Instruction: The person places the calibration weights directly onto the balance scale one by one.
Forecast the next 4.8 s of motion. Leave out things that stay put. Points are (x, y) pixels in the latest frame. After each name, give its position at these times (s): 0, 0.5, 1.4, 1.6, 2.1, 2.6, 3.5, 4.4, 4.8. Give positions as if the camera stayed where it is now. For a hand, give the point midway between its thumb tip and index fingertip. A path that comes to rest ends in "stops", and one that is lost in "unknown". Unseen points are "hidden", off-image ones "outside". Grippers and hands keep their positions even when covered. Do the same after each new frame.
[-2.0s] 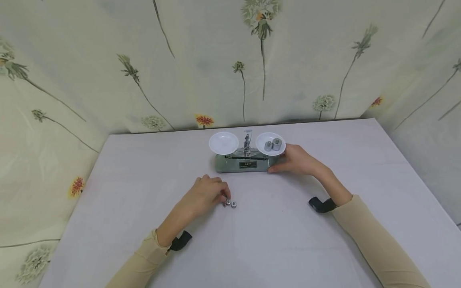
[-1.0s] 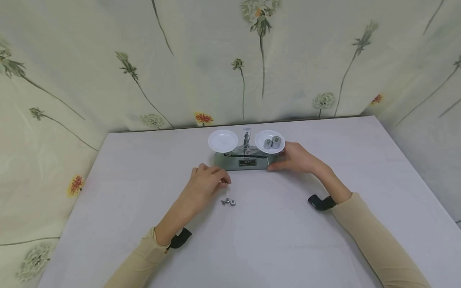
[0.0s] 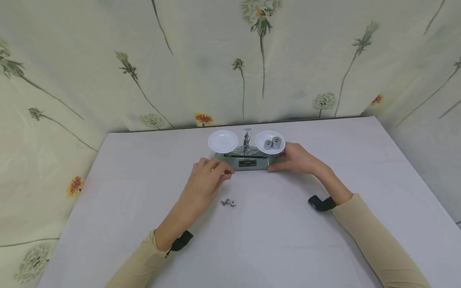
left hand: (240, 174) (240, 166) (233, 150) (233, 149) (231, 145) (231, 145) (230, 147) (233, 149) (233, 156)

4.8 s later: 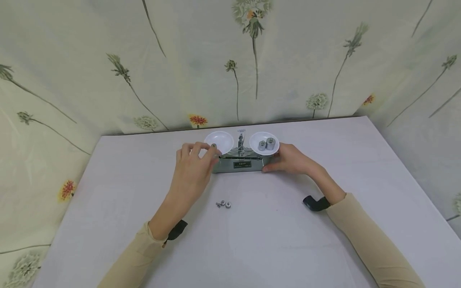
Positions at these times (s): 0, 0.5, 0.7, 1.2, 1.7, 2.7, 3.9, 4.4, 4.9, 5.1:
small steel calibration weight: (228, 205) (228, 205) (228, 205) (228, 205) (228, 205) (228, 203) (229, 198) (230, 193) (233, 183) (233, 181)
left hand: (227, 157) (230, 167) (231, 170) (236, 180) (239, 191) (241, 206) (240, 202) (242, 195) (244, 185) (245, 181)

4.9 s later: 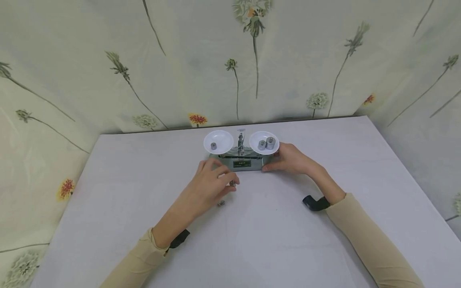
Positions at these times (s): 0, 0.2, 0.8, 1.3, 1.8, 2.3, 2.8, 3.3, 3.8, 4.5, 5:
small steel calibration weight: (233, 183) (233, 181) (230, 167) (226, 159) (221, 154) (220, 150) (220, 147) hidden hidden hidden hidden
left hand: (244, 184) (244, 181) (241, 167) (237, 160) (233, 155) (231, 151) stops

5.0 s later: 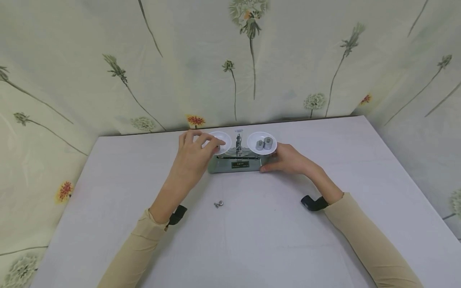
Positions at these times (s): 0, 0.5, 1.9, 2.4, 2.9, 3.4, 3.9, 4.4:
left hand: (229, 148) (232, 150) (235, 168) (237, 173) (237, 176) (238, 184) (238, 197) (236, 200)

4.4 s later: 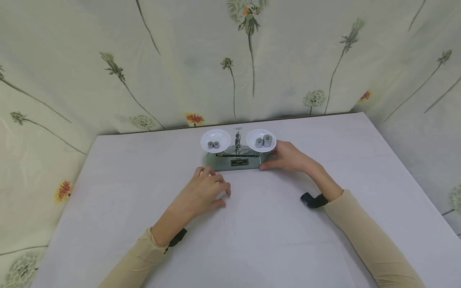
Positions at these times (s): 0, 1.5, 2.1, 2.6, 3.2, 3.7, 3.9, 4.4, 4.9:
smaller steel calibration weight: hidden hidden hidden (228, 186) (228, 182) (227, 179) (227, 177) (226, 171) hidden
left hand: (236, 198) (233, 199) (236, 192) (239, 187) (240, 182) (239, 180) (239, 178) (239, 171) (236, 168)

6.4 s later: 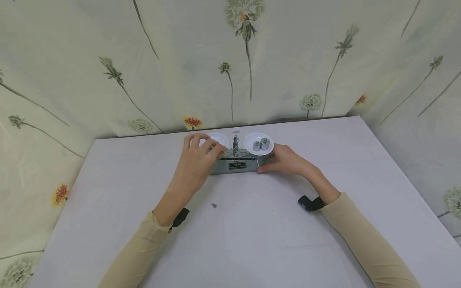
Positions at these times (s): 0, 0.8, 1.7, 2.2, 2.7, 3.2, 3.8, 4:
left hand: (232, 152) (229, 151) (229, 152) (231, 156) (229, 163) (228, 170) (229, 181) (227, 186)

